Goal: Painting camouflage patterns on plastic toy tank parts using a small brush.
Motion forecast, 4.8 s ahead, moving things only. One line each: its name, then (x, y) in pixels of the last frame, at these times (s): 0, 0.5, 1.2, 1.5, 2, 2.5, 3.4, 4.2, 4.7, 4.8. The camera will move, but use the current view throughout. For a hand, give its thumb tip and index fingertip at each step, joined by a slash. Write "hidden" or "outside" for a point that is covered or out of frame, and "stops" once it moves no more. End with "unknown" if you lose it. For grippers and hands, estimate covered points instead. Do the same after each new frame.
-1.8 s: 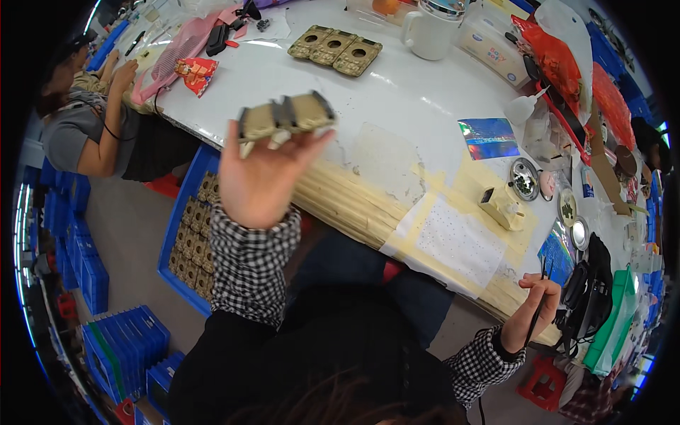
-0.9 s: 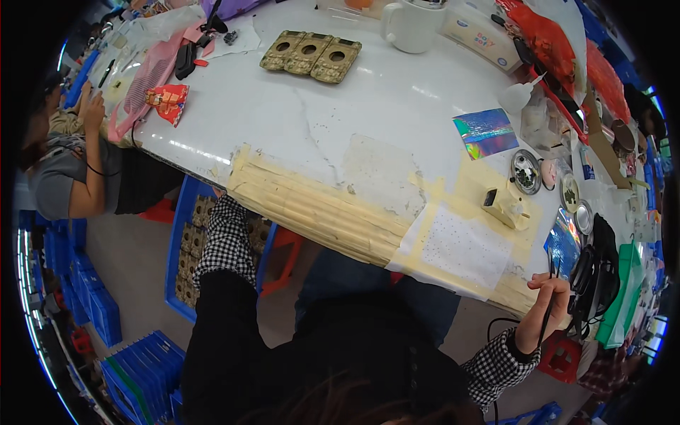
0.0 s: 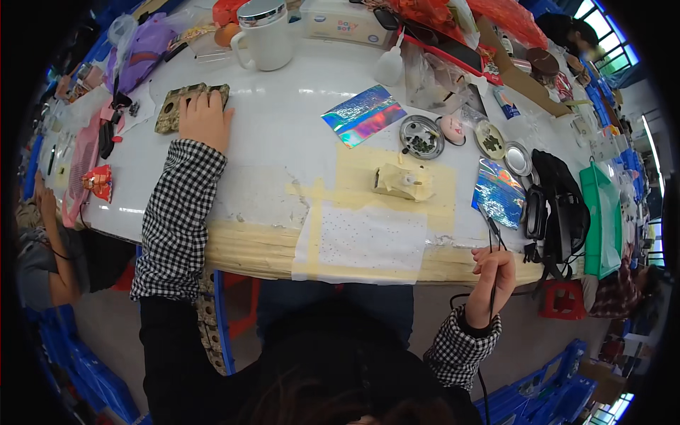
camouflage toy tank hull: (216, 98) (188, 115) (280, 202) (307, 149) (286, 164) (334, 194) (366, 220) (357, 219) (305, 192) (302, 192)
black tweezers: (495, 260) (477, 257) (481, 217) (474, 210) (477, 213) (446, 208) (448, 237) (481, 223) (452, 208) (469, 218)
left hand: (232, 109)/(213, 91) (204, 119)/(171, 89) (254, 174)/(290, 158) (266, 130)/(300, 108) (248, 148)/(272, 118) (304, 179)/(325, 161) (342, 206)/(358, 190) (328, 203)/(348, 187) (273, 183)/(292, 163) (266, 183)/(290, 163)
right hand: (490, 256)/(483, 265) (464, 236)/(461, 237) (466, 192)/(466, 183) (454, 192)/(457, 185) (452, 196)/(457, 185) (421, 191)/(429, 173) (408, 226)/(412, 213) (451, 194)/(454, 189) (427, 187)/(440, 168) (439, 197)/(451, 179)

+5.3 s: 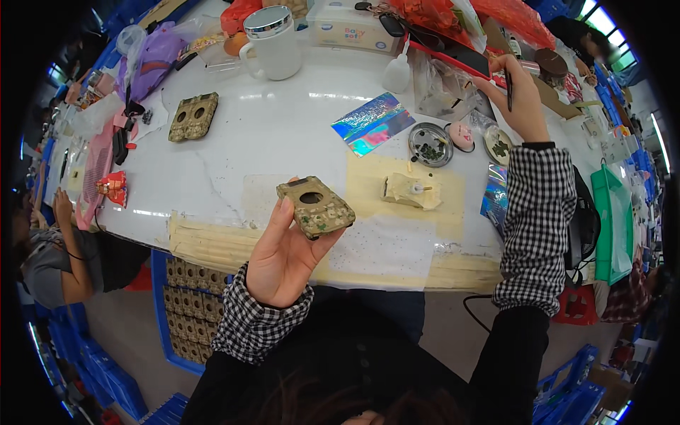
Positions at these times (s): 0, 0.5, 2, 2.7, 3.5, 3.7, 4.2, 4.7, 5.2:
camouflage toy tank hull: (316, 206) (313, 212) (322, 212) (309, 214) (305, 213) (306, 213) (291, 201) (297, 185) (298, 189)
black tweezers: (508, 87) (464, 50) (424, 101) (388, 101) (386, 67) (368, 56) (396, 52) (388, 78) (384, 73)
small white glue bottle: (397, 72) (397, 72) hidden hidden (370, 55) (355, 51) (359, 61) stops
phone in red case: (457, 55) (432, 44) (455, 56) stops
black car key with strap: (406, 30) (403, 30) (385, 34) stops
left hand: (282, 201)/(303, 180) (286, 206)/(304, 186) (292, 206)/(313, 185) (282, 209)/(304, 192) (277, 208)/(297, 190) (278, 208)/(298, 189) (262, 198)/(281, 177) (273, 182)/(287, 157) (271, 183)/(286, 160)
right hand: (476, 81)/(491, 68) (443, 67)/(456, 45) (414, 92)/(405, 80) (403, 108)/(382, 98) (363, 74)/(368, 62) (348, 66)/(355, 52) (366, 47)/(382, 33) (366, 85)/(369, 84) (365, 81)/(370, 84)

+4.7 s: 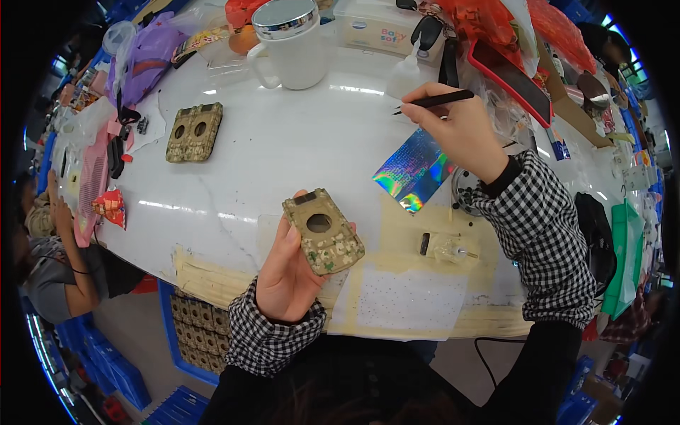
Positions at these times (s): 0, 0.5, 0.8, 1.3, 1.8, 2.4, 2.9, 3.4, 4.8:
camouflage toy tank hull: (323, 231) (324, 237) (325, 237) (324, 236) (326, 230) (383, 283) (388, 293) (384, 292) (377, 285)
black tweezers: (436, 101) (429, 91) (428, 92) (427, 92) (451, 94) (511, 315) (485, 329) (477, 333) (469, 342)
left hand: (295, 229)/(310, 192) (293, 233)/(309, 195) (291, 232)/(309, 195) (290, 232)/(309, 193) (295, 227)/(312, 189) (354, 270)/(373, 232) (370, 285)/(377, 247) (370, 286)/(374, 248) (358, 284)/(355, 242)
right hand: (409, 107)/(411, 103) (406, 98)/(409, 100) (406, 97)/(408, 98) (404, 96)/(405, 98) (424, 97)/(416, 102) (462, 330)/(456, 315) (433, 344)/(430, 336) (425, 343)/(425, 335) (420, 335)/(419, 323)

